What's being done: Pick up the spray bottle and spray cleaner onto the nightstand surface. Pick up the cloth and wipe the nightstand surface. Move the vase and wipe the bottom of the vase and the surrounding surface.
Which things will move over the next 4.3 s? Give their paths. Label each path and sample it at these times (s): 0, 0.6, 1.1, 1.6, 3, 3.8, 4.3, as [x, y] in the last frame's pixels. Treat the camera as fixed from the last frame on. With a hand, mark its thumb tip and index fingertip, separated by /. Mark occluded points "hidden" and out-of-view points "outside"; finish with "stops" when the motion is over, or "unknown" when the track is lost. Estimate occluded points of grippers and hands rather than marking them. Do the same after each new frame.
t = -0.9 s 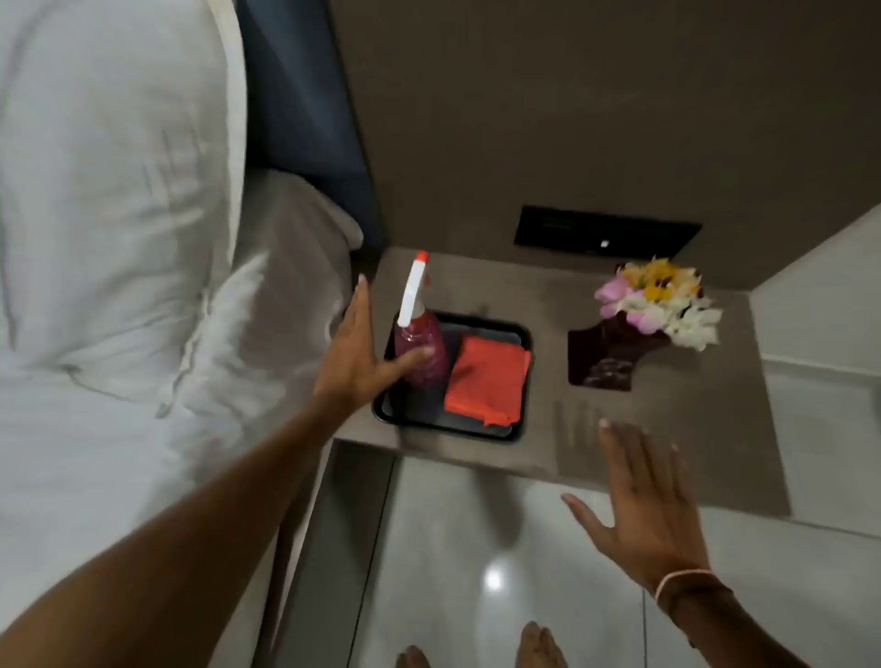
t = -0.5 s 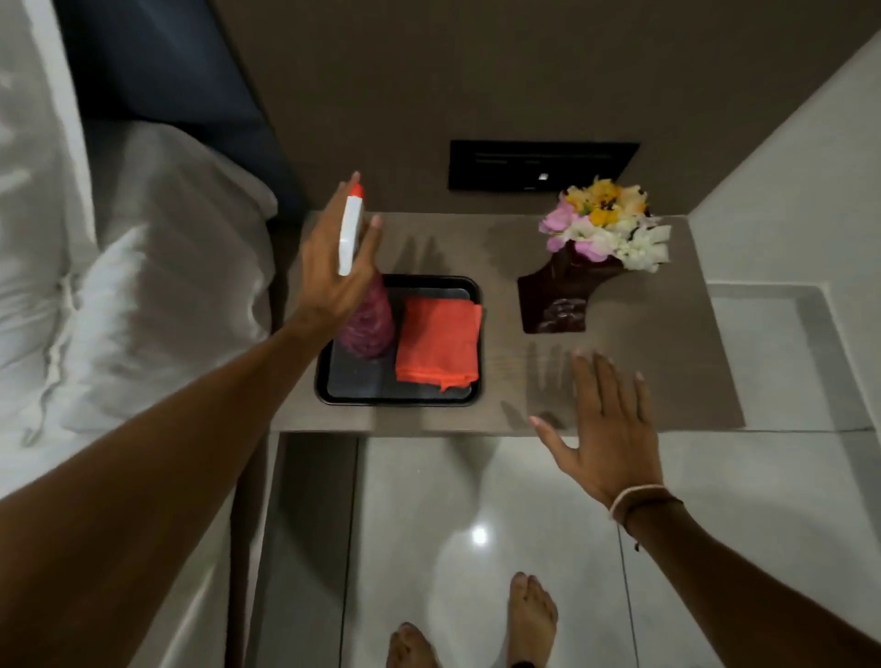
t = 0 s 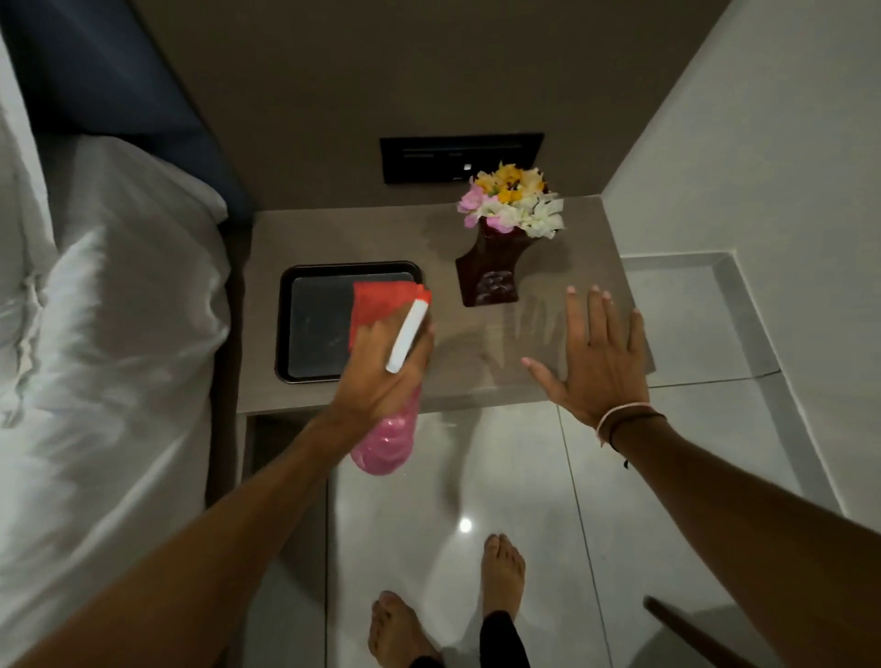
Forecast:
pink spray bottle: [392, 399] [445, 440] [375, 372] [285, 283] [279, 278] stops
red folded cloth: [381, 309] [381, 309] [381, 309] [381, 309] [516, 344] [544, 256] [505, 260]
dark vase with flowers: [498, 245] [498, 245] [498, 245] [498, 245] [498, 245] [503, 224] [504, 211]
left hand: [433, 327]/[432, 329] [486, 354]/[482, 372] [392, 297]/[384, 317] [285, 212]/[285, 233] [495, 280]/[476, 229] [526, 208]/[547, 144] [522, 197]/[539, 136]
right hand: [529, 360]/[579, 297] [561, 392]/[611, 331] [500, 394]/[540, 332] [418, 327]/[429, 311] [519, 354]/[521, 338] [524, 284]/[556, 245] [483, 284]/[501, 256]

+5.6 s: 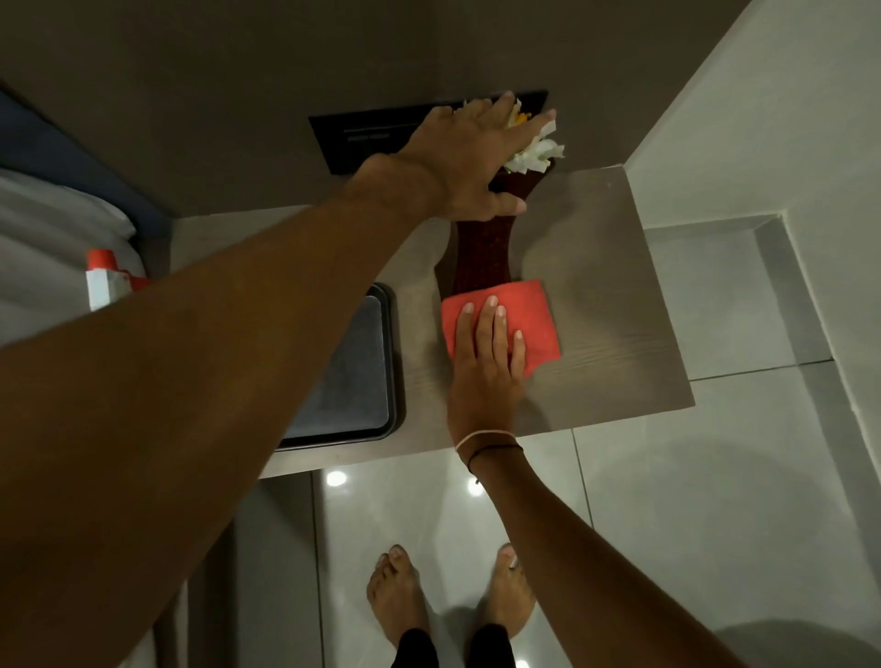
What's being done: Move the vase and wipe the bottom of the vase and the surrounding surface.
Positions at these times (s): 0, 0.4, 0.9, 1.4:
red folded cloth: [501, 326] [511, 363] [481, 391] [354, 380]
dark vase with flowers: [491, 223] [490, 247] [477, 259] [477, 259]
left hand: [518, 206]/[546, 102] [525, 237]/[561, 135] [495, 263]/[469, 141] [314, 295]/[248, 166]
right hand: [460, 355]/[476, 308] [526, 378]/[539, 338] [497, 382]/[505, 362] [359, 337]/[367, 304]

